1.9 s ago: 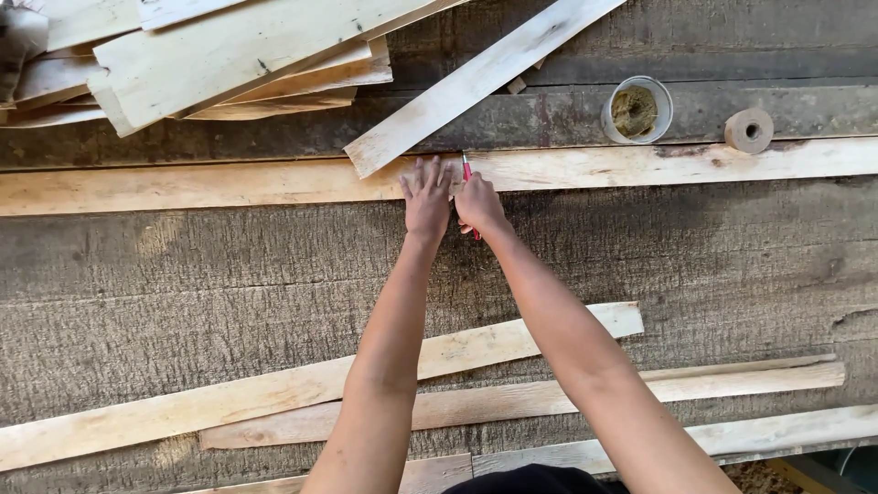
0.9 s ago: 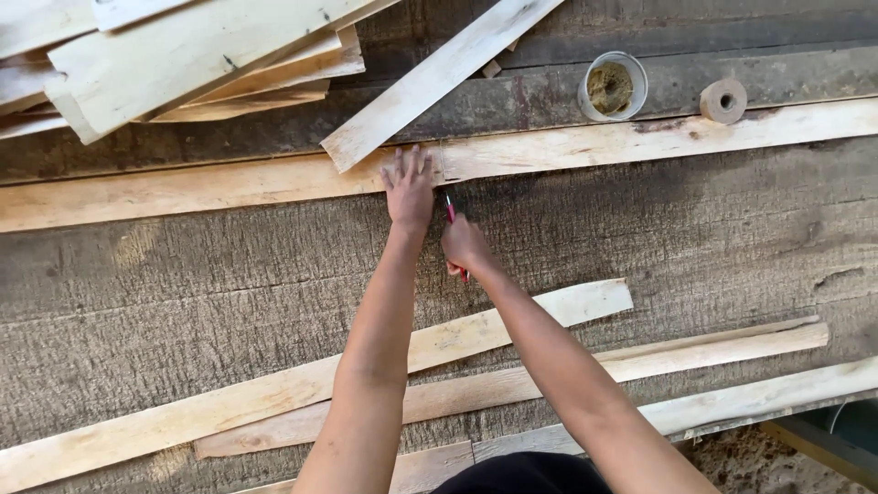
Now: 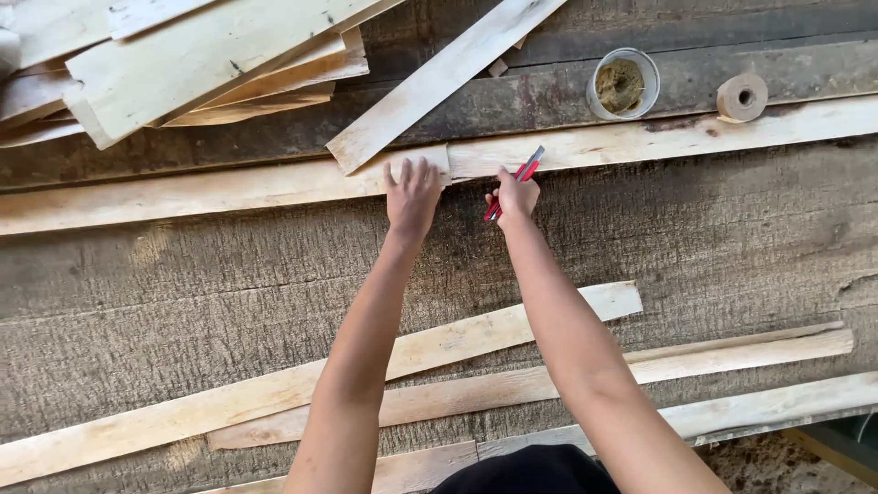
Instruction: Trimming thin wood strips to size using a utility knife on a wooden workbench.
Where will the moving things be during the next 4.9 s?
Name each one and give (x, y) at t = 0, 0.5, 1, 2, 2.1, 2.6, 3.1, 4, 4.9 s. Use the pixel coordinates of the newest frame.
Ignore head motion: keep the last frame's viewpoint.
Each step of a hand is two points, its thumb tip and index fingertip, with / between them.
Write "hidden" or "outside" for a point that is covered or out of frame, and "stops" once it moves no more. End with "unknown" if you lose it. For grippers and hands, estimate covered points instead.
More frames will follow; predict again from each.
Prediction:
red utility knife: (516, 182) (536, 253) (550, 327) (583, 380) (583, 382) (545, 392) (515, 374) (659, 366) (648, 274)
pale wood strip with dark knots: (661, 139) (683, 195) (716, 275) (780, 302) (787, 295) (451, 273) (253, 440) (392, 436) (424, 334)
plain tan wood strip: (224, 189) (221, 286) (218, 302) stops
left hand: (433, 188)/(434, 169) (434, 314)/(438, 311) (482, 362)/(456, 318) (498, 356)/(504, 336) (500, 362)/(501, 341) (513, 397)/(506, 383) (506, 388)/(495, 370) (605, 391)/(597, 389) (642, 316)/(623, 313)
right hand: (500, 171)/(507, 181) (519, 240)/(528, 240) (534, 319)/(544, 314) (560, 373)/(581, 365) (554, 379)/(576, 369) (530, 402)/(525, 382) (502, 395)/(496, 376) (633, 374)/(635, 360) (630, 281)/(630, 273)

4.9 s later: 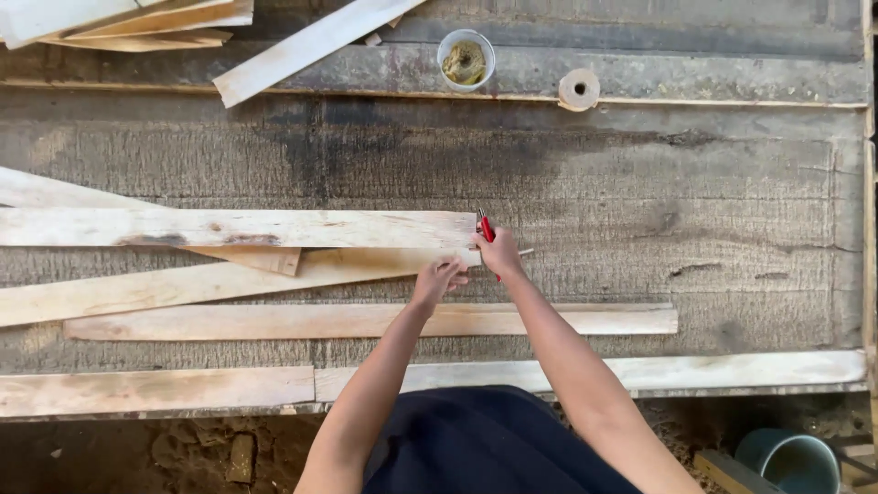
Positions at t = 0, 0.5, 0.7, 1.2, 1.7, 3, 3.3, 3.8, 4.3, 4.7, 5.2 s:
red utility knife: (487, 231) (470, 180) (462, 192) (447, 188) (444, 188) (444, 182) (446, 186) (448, 185) (445, 185) (439, 191) (440, 212)
pale wood strip with dark knots: (240, 228) (220, 182) (230, 181) (235, 193) (237, 196) (240, 194) (242, 193) stops
left hand: (463, 258)/(458, 261) (407, 195)/(410, 175) (406, 185)/(407, 157) (408, 209)/(423, 183) stops
right hand: (468, 233)/(475, 231) (456, 183)/(458, 187) (457, 193)/(457, 200) (441, 197)/(449, 201) (439, 199)/(449, 200) (438, 194)/(449, 189) (445, 192)/(449, 191) (447, 194)/(451, 190) (445, 193)/(453, 191) (433, 205)/(444, 197) (435, 228)/(446, 219)

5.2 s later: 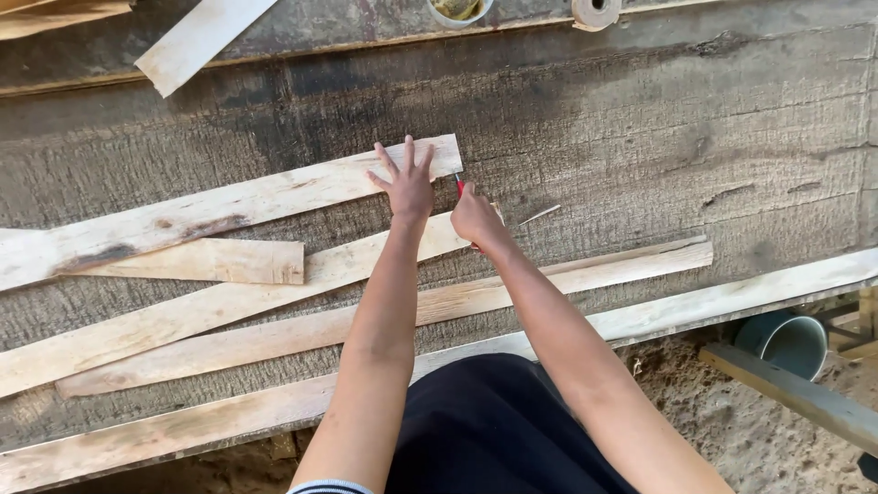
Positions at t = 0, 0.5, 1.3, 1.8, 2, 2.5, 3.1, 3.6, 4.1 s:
red utility knife: (461, 189) (456, 148) (455, 152) (454, 150) (453, 151) (457, 169) (470, 188) (460, 148) (456, 150)
right hand: (460, 212)/(467, 195) (456, 168)/(461, 161) (458, 168)/(461, 163) (457, 169)/(460, 163) (453, 169)/(460, 159) (458, 188)/(463, 177) (468, 206)/(473, 206) (459, 161)/(463, 165) (455, 166)/(459, 169)

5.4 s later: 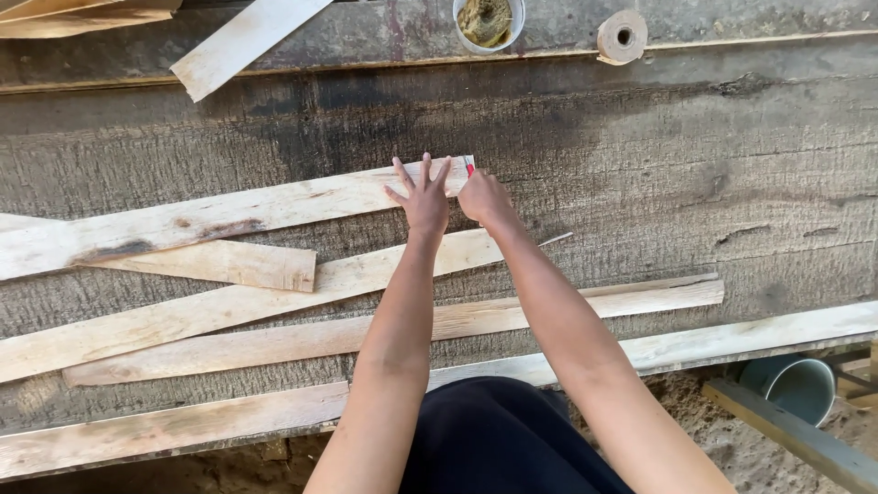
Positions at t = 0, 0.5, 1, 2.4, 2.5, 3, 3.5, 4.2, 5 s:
red utility knife: (471, 170) (469, 186) (473, 200) (527, 239) (529, 238) (529, 258) (542, 294) (534, 262) (532, 261)
pale wood strip with dark knots: (237, 211) (241, 212) (233, 210) (240, 236) (246, 246) (237, 322) (244, 358) (240, 334) (241, 319)
left hand: (445, 192)/(449, 164) (445, 193)/(448, 164) (445, 190)/(446, 161) (455, 227)/(459, 183) (462, 237)/(470, 196) (472, 321)/(491, 273) (507, 355)/(503, 301) (496, 347)/(499, 292) (493, 296)/(481, 295)
right hand: (470, 187)/(477, 186) (467, 207)/(475, 204) (473, 221)/(476, 218) (512, 248)/(519, 242) (518, 249)/(528, 234) (515, 264)/(515, 299) (525, 297)/(510, 337) (519, 276)/(495, 297) (511, 278)/(508, 301)

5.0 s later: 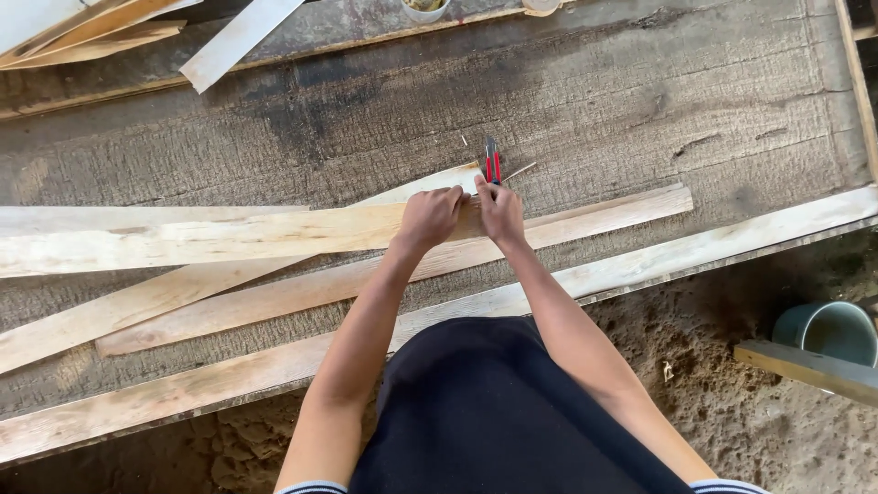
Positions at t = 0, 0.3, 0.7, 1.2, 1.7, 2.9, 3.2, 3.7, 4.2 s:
left hand: (464, 201)/(454, 205) (471, 196)/(453, 206) (471, 193)/(455, 204) (468, 187)/(453, 196) (471, 190)/(462, 169) (454, 216)/(460, 168) (457, 217)/(464, 169) (456, 220)/(461, 173) (458, 237)/(464, 189)
right hand: (476, 181)/(481, 210) (477, 179)/(486, 214) (474, 172)/(477, 208) (484, 182)/(479, 207) (477, 186)/(477, 201) (480, 186)/(477, 213) (489, 187)/(484, 213) (474, 189)/(473, 204) (493, 205)/(485, 199)

